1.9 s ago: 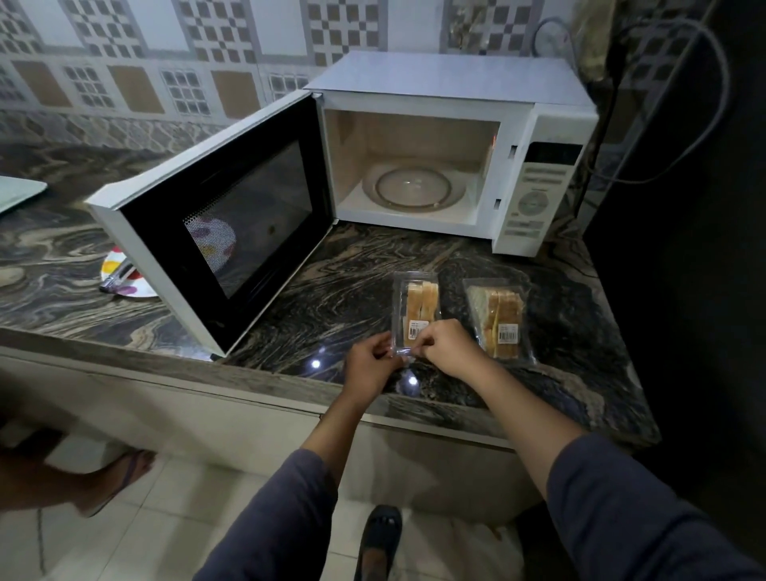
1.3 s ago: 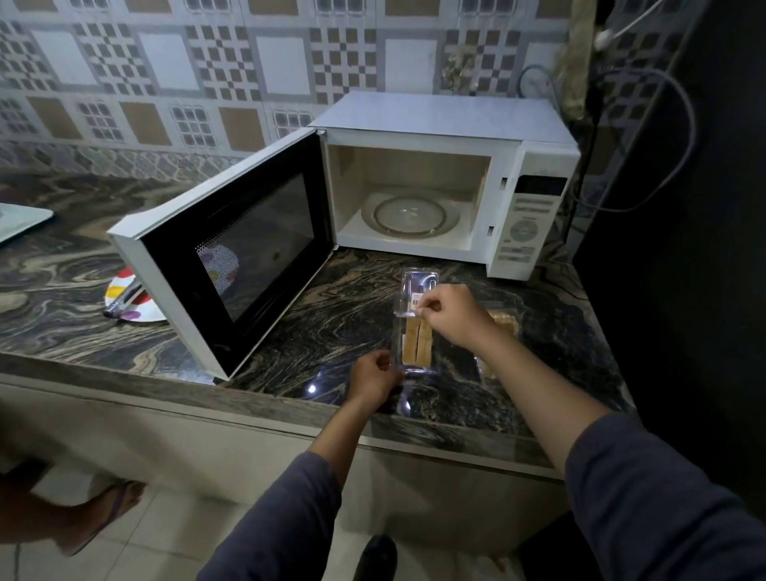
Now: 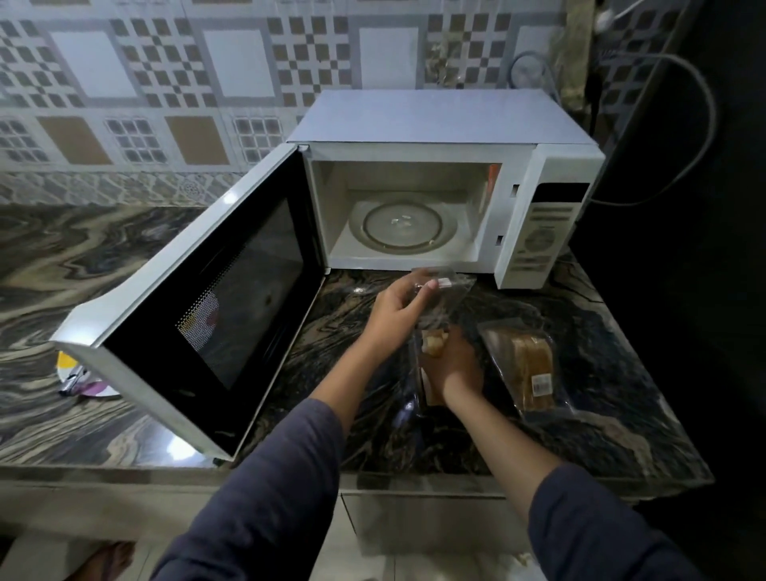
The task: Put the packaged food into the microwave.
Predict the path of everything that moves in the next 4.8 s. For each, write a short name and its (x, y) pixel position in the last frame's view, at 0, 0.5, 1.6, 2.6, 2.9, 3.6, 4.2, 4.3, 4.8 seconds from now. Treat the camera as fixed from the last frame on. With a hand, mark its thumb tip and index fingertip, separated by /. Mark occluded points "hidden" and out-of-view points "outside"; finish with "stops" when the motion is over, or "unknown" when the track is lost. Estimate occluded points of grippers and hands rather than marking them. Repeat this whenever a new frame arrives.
clear plastic sandwich container: (433, 353) (443, 371) (430, 358) stops
triangular sandwich: (433, 359) (464, 359) (517, 339) (436, 232) (439, 203) (422, 214) stops
left hand: (432, 285)/(435, 279) (444, 309)/(453, 300) (435, 404)/(436, 390) (376, 306)/(368, 295) (377, 309)/(369, 298) (376, 303)/(366, 285) (390, 425)/(375, 413) (403, 448)/(392, 437) (527, 434)/(506, 418)
right hand: (416, 346)/(445, 331) (450, 340)/(469, 321) (509, 321)/(527, 304) (421, 207)/(431, 213) (409, 189)/(431, 183) (428, 223)/(450, 209) (542, 353)/(540, 344) (555, 380)/(554, 378) (547, 427)/(534, 426)

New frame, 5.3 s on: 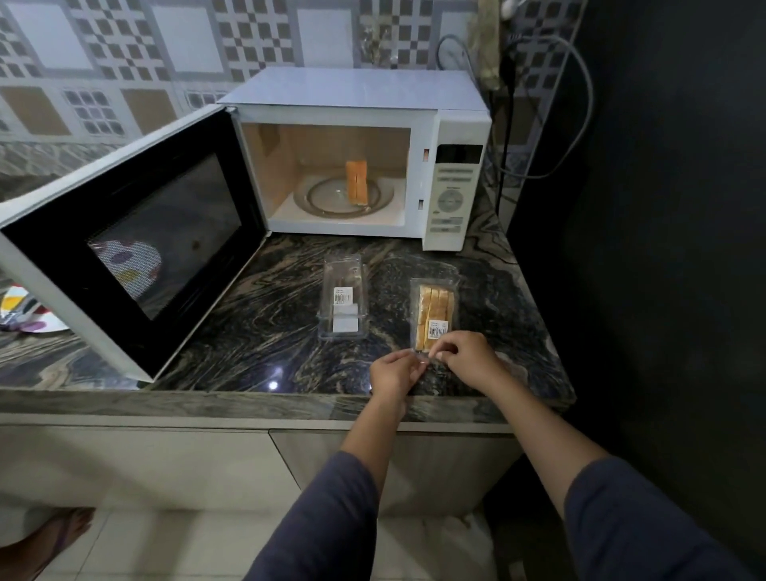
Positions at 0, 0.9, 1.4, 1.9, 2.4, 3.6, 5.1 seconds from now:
triangular sandwich: (433, 317) (433, 317) (433, 321) (435, 324) (444, 328) (430, 259) (345, 203)
left hand: (420, 363)/(419, 354) (420, 362)/(417, 356) (420, 361)/(416, 357) (419, 362)/(417, 357) (415, 355)/(415, 348) (310, 333)/(304, 314) (311, 271)/(305, 261)
right hand: (437, 352)/(428, 359) (457, 247)/(455, 248) (432, 279)/(446, 270) (416, 300)/(429, 299) (427, 310)/(450, 290) (416, 235)/(443, 222) (320, 170)/(338, 172)

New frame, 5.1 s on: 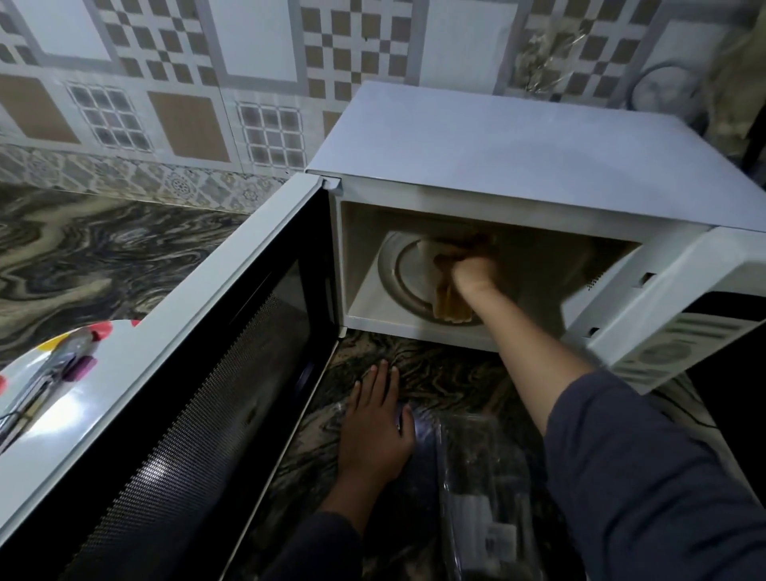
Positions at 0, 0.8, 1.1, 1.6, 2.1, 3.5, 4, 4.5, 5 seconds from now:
clear plastic sandwich container: (485, 497) (485, 497) (485, 497) (485, 497) (485, 497) (485, 497) (485, 497) (489, 500) (483, 516)
triangular sandwich: (486, 249) (486, 249) (486, 249) (486, 249) (486, 249) (475, 265) (476, 275) stops
triangular sandwich: (450, 287) (440, 275) (440, 274) stops
left hand: (406, 409)/(392, 378) (409, 415)/(397, 384) (409, 415)/(397, 384) (409, 415)/(398, 387) (411, 415)/(399, 385) (408, 409)/(394, 373) (396, 414)/(396, 392) (476, 546)/(479, 574) outside
right hand: (432, 252)/(452, 249) (421, 240)/(443, 237) (429, 247)/(455, 233) (436, 264)/(464, 238) (473, 278)/(495, 259) (449, 285)/(468, 275) (501, 380)/(514, 355) (527, 547)/(548, 515) outside

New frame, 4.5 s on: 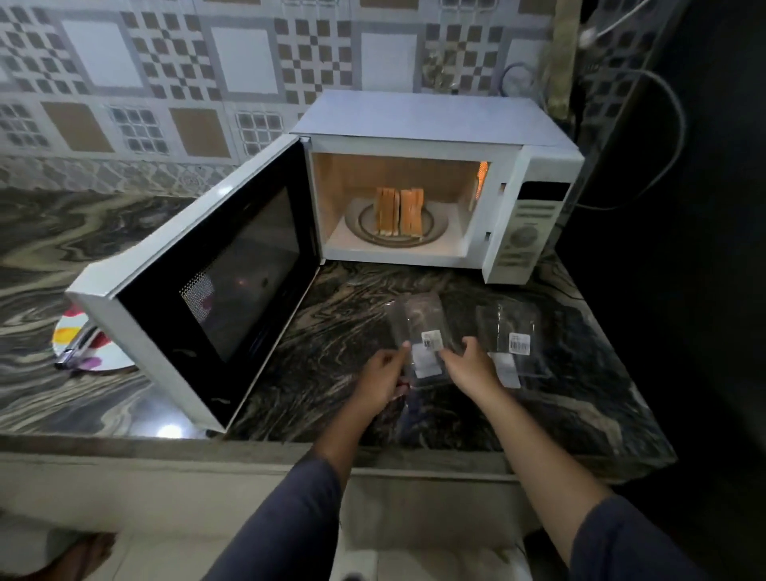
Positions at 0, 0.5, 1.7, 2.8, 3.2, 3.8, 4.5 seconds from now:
clear plastic sandwich container: (423, 338) (420, 349) (422, 351) (422, 351) (423, 343) (424, 343) (427, 218)
clear plastic sandwich container: (512, 343) (512, 343) (512, 343) (510, 354) (507, 356) (502, 351) (545, 215)
left hand: (407, 344)/(410, 360) (403, 385)/(403, 385) (488, 363)/(475, 390) (485, 382)/(493, 386) (460, 346)/(442, 320) (452, 361)/(407, 330) (468, 235)/(418, 210)
right hand: (440, 346)/(459, 340) (440, 389)/(438, 383) (557, 376)/(556, 389) (534, 404)/(537, 396) (530, 360)/(568, 344) (481, 367)/(526, 348) (516, 231)/(573, 203)

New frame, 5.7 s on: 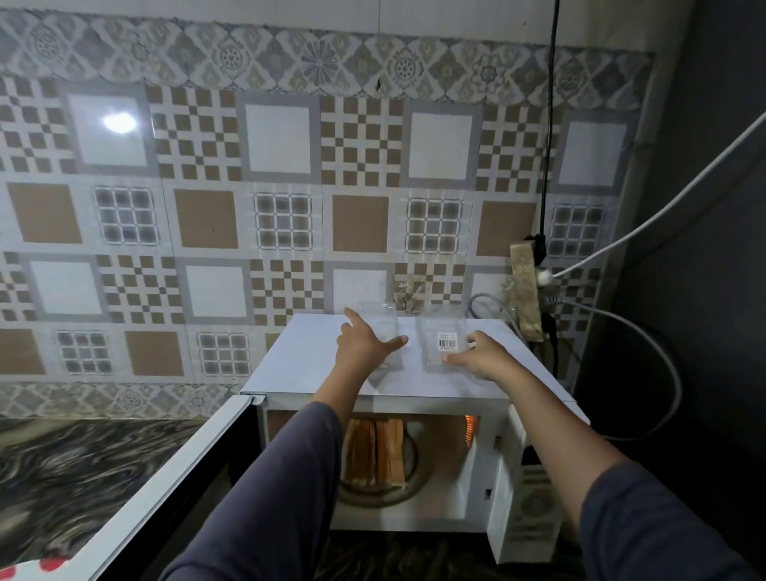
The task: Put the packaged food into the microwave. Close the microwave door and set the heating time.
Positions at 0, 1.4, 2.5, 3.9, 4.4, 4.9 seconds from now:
microwave door: (174, 503) outside (358, 566) (386, 485) (385, 486) (391, 492)
left hand: (408, 336)/(342, 305) outside outside (502, 485)/(500, 530) (505, 477)/(498, 520) (498, 484)/(498, 512)
right hand: (441, 356)/(461, 344) outside (519, 578)/(514, 532) (515, 444)/(532, 404) (508, 439)/(533, 400) (517, 438)/(537, 392)

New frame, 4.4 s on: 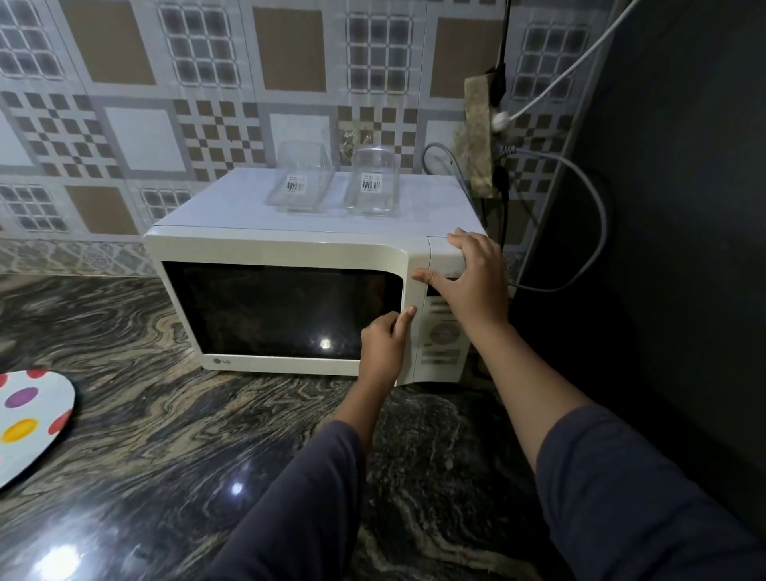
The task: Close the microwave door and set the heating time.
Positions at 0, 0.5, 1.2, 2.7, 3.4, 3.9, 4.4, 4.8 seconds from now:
left hand: (412, 307)/(399, 340) (406, 314)/(406, 338) (401, 325)/(403, 329) (401, 329)/(401, 339) (375, 416)/(362, 386) stops
right hand: (412, 271)/(447, 239) (422, 270)/(452, 231) (436, 350)/(471, 306) (444, 333)/(468, 313) (439, 415)/(441, 392) stops

